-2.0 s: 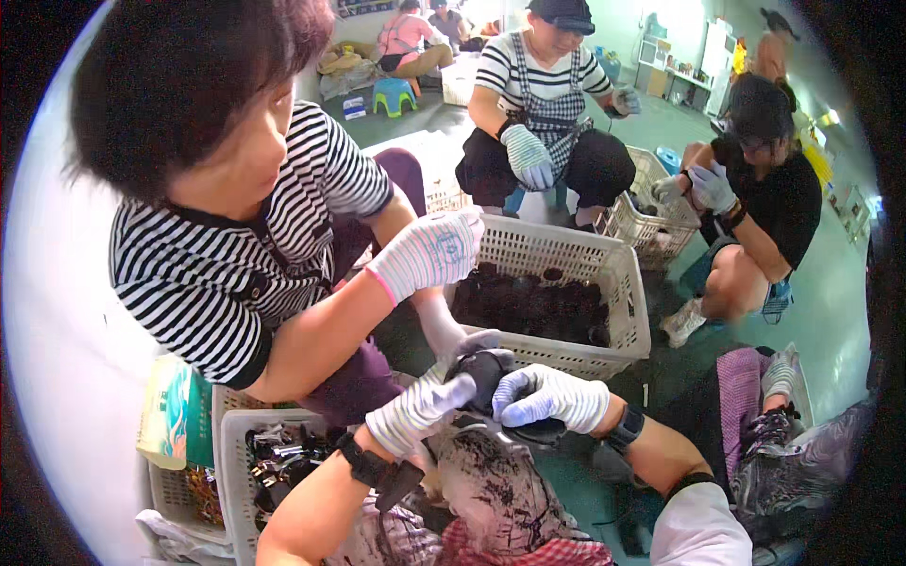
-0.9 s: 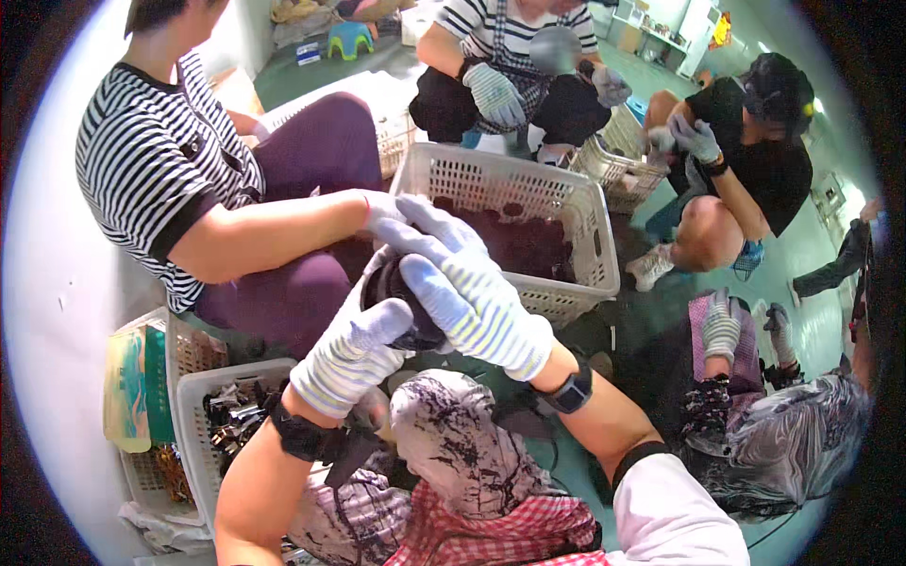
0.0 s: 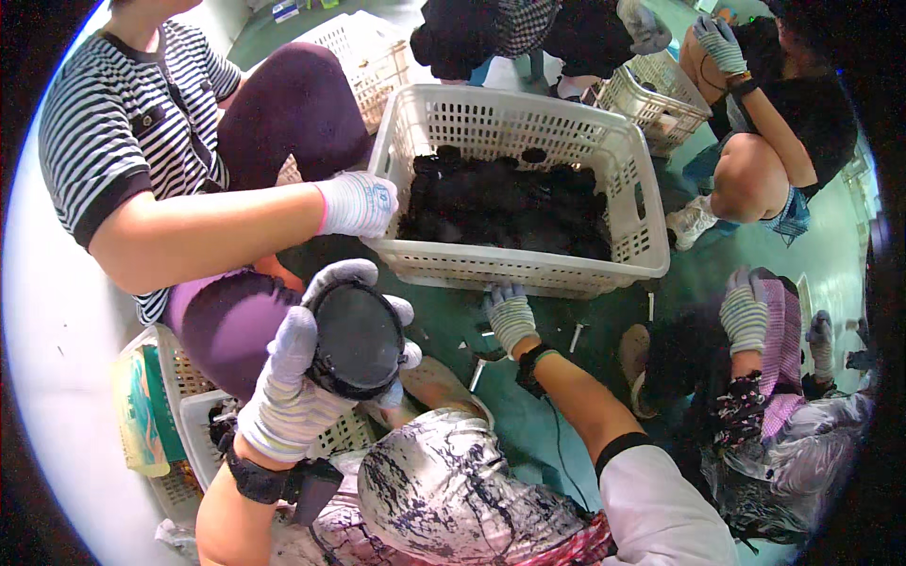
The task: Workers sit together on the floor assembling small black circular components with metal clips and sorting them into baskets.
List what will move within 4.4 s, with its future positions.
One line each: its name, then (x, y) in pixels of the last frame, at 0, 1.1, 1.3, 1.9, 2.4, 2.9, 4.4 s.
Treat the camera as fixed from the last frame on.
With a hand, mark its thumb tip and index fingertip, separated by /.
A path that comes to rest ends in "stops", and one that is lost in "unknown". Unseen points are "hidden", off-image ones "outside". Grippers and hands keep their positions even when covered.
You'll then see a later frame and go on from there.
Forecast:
stack of black round discs: (354, 340) (367, 522) (376, 554) (400, 515) (420, 531) (343, 501) (225, 539)
metal clip with silver tube: (481, 365) outside outside (519, 547) (546, 525) (601, 475) hidden
left hand: (280, 303)/(364, 265) (353, 560)/(435, 450) outside/(453, 500) outside/(486, 486) outside/(511, 493) outside/(454, 422) (196, 531)/(203, 512)
right hand: (495, 311)/(492, 297) outside outside/(511, 564) outside/(505, 533) (498, 539)/(499, 525) (704, 500)/(590, 462) (685, 297)/(663, 288)

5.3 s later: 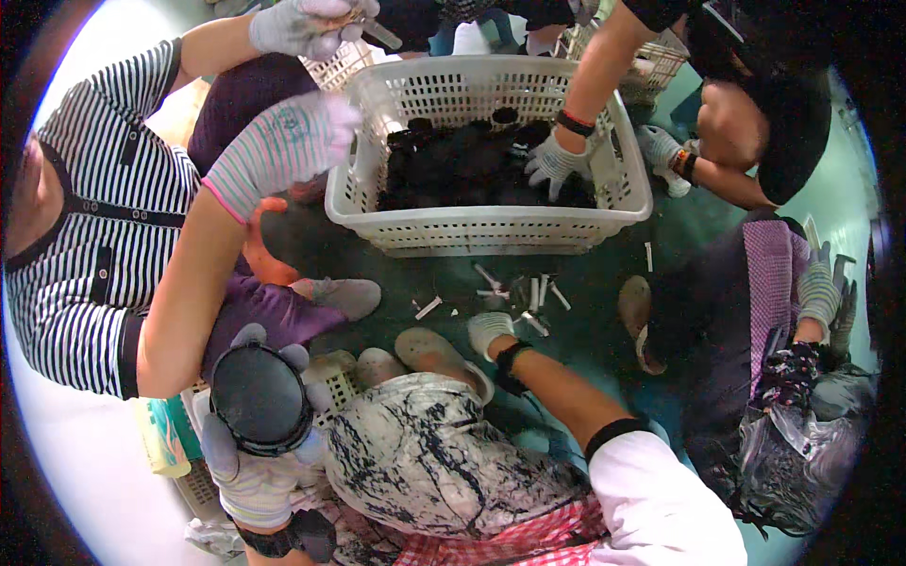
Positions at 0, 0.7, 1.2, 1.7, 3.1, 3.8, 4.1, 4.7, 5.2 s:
stack of black round discs: (259, 398) (309, 435) (328, 460) (346, 492) outside (256, 475) (245, 476) (192, 477) (282, 445)
metal clip with silver tube: hidden (475, 296) (504, 485) (466, 533) outside hidden hidden hidden hidden
left hand: (194, 418)/(253, 328) (269, 454)/(318, 356) (299, 497)/(334, 373) (349, 550)/(379, 422) outside (265, 486)/(260, 475) (258, 477)/(265, 470) (161, 513)/(156, 418) (202, 438)/(270, 382)
right hand: (472, 334)/(472, 332) (476, 304)/(480, 285) (559, 513)/(521, 496) (509, 550)/(477, 527) outside/(450, 523) (501, 447)/(458, 393) (576, 335)/(555, 309) (478, 291)/(485, 279) (485, 288)/(496, 283)

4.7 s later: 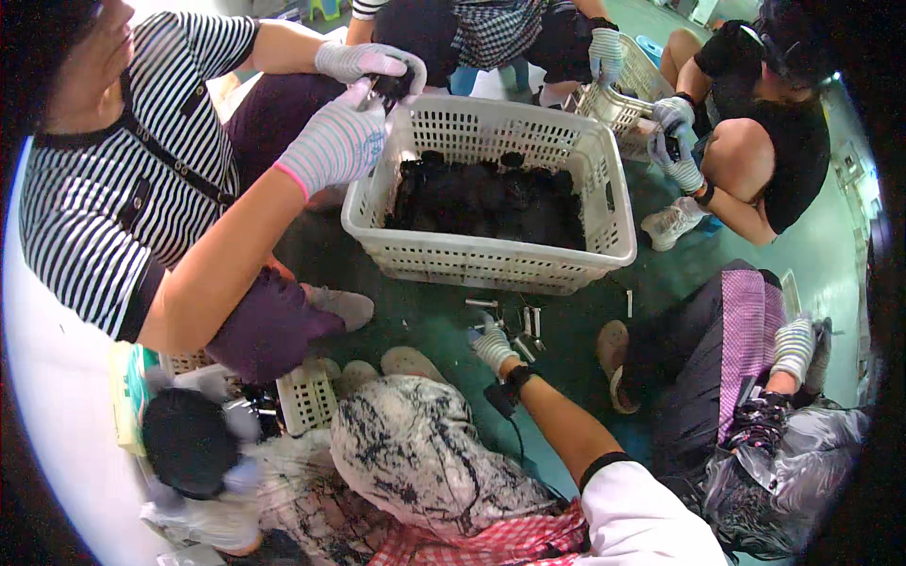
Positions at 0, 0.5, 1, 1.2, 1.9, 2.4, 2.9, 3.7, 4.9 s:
stack of black round discs: (188, 441) (287, 423) (325, 429) (351, 437) (365, 476) (397, 471) (393, 481) (363, 496) (302, 538)
metal clip with silver tube: hidden hidden (548, 353) (575, 403) (478, 523) (502, 499) (511, 493) (481, 496) hidden
left hand: (148, 470)/(162, 377) (208, 404)/(284, 363) (243, 413)/(330, 365) (276, 445)/(356, 370) (349, 527)/(378, 404) (410, 534)/(421, 411) (427, 542)/(439, 433) (394, 553)/(409, 452) (321, 563)/(310, 536)
right hand: (470, 325)/(478, 314) (477, 323)/(487, 320) (549, 379)/(546, 358) (593, 430)/(573, 404) (545, 542)/(482, 517) (518, 504)/(492, 494) (451, 489)/(465, 488) (453, 490)/(464, 491) (519, 393)/(471, 356)

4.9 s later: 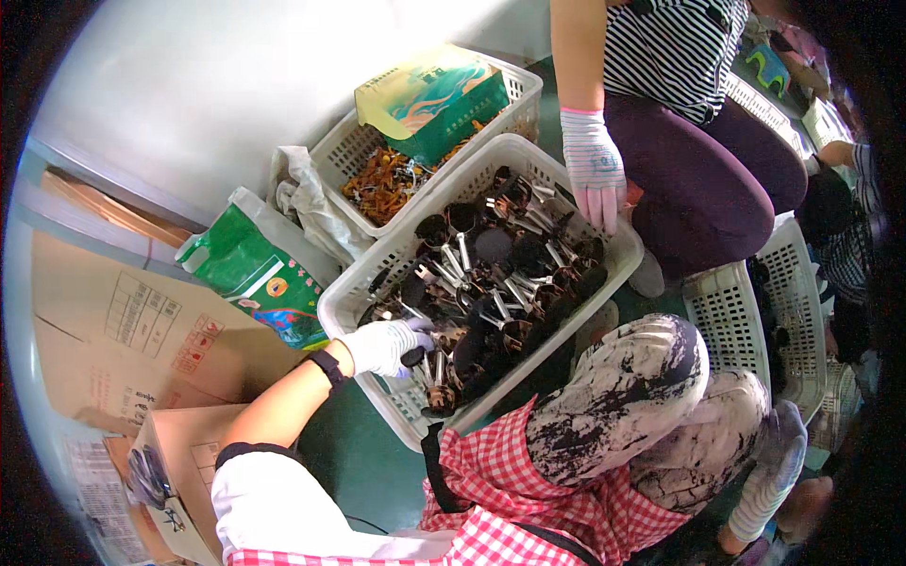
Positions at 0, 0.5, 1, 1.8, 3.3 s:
stack of black round discs: (422, 340) (441, 344) (667, 276) (775, 317) (781, 380)
metal clip with silver tube: hidden hidden hidden (648, 422) (760, 447)
left hand: (401, 374)/(430, 347) (429, 377)/(457, 348) (660, 285)/(692, 179) (794, 252)/(783, 299) (812, 352)/(789, 380)
right hand: (800, 447)/(793, 410) (791, 463)/(783, 438) (747, 455)/(740, 447) (634, 423)/(645, 420) (767, 460)/(747, 448)

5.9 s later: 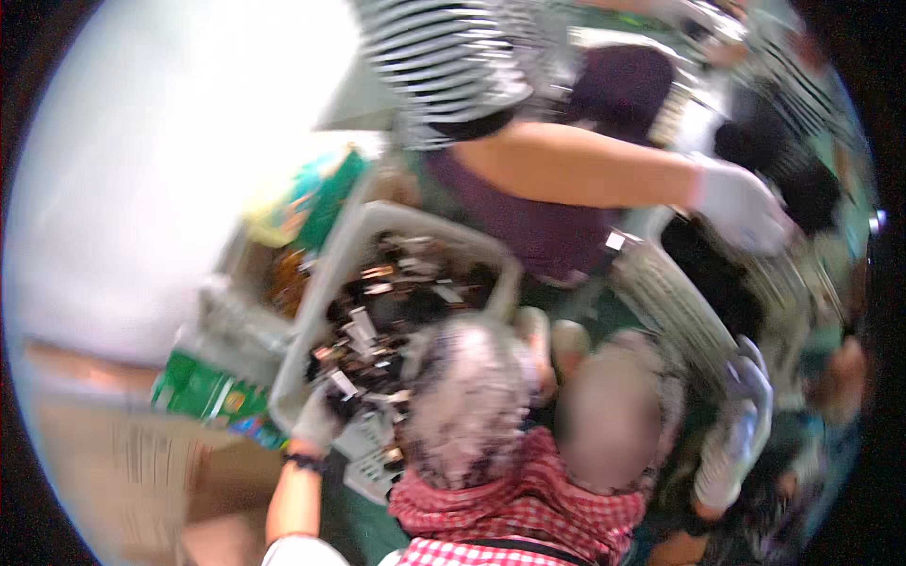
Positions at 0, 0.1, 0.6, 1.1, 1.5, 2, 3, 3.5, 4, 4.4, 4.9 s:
stack of black round discs: (340, 400) (331, 406) (573, 331) (639, 346) (662, 379) (682, 407) (663, 427) (713, 451) (351, 357) hidden hidden
metal clip with silver tube: hidden hidden hidden (626, 392) (716, 442) (671, 475) (658, 489) (734, 468) (329, 335) hidden hidden
left hand: (344, 390)/(354, 382) (320, 381)/(341, 375) (545, 267)/(597, 259) (600, 274)/(658, 310) (667, 340)/(684, 338) (678, 409)/(706, 358) (656, 445)/(691, 401) (690, 487)/(717, 461) (341, 361)/(353, 344) (352, 355)/(357, 354) (330, 374)/(337, 362)
right hand: (755, 404)/(743, 360) (758, 393)/(745, 369) (624, 392)/(636, 389) (623, 397)/(627, 397) (708, 472)/(699, 458) (713, 502)/(656, 487) (673, 454)/(645, 461) (749, 454)/(764, 402) (711, 420)/(705, 347) (725, 429)/(713, 352) (744, 414)/(726, 398)

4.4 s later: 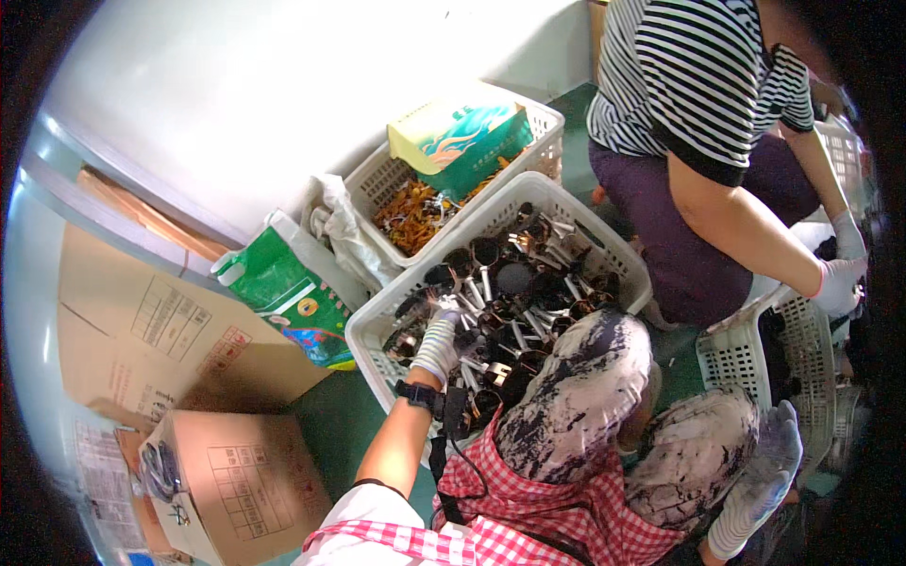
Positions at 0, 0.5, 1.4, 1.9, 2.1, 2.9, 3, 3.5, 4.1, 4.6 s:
stack of black round discs: hidden hidden (767, 367) (763, 370) (765, 376) (773, 423) (772, 425) (765, 436) (753, 459) (748, 456)
left hand: (455, 307)/(460, 308) (437, 316)/(445, 308) (782, 313)/(783, 338) (771, 317)/(776, 341) (777, 333)/(774, 339) (798, 383)/(790, 403) (799, 391)/(790, 410) (795, 415)/(785, 436) (783, 449)/(776, 457) (784, 448)/(772, 457)
right hand: (787, 477)/(792, 416) (770, 495)/(761, 477) (661, 437)/(671, 438) (653, 444)/(654, 447) (653, 451)/(656, 448) (753, 543)/(721, 516) (753, 529)/(718, 507) (736, 524)/(713, 511) (745, 498)/(731, 481) (750, 481)/(730, 472)

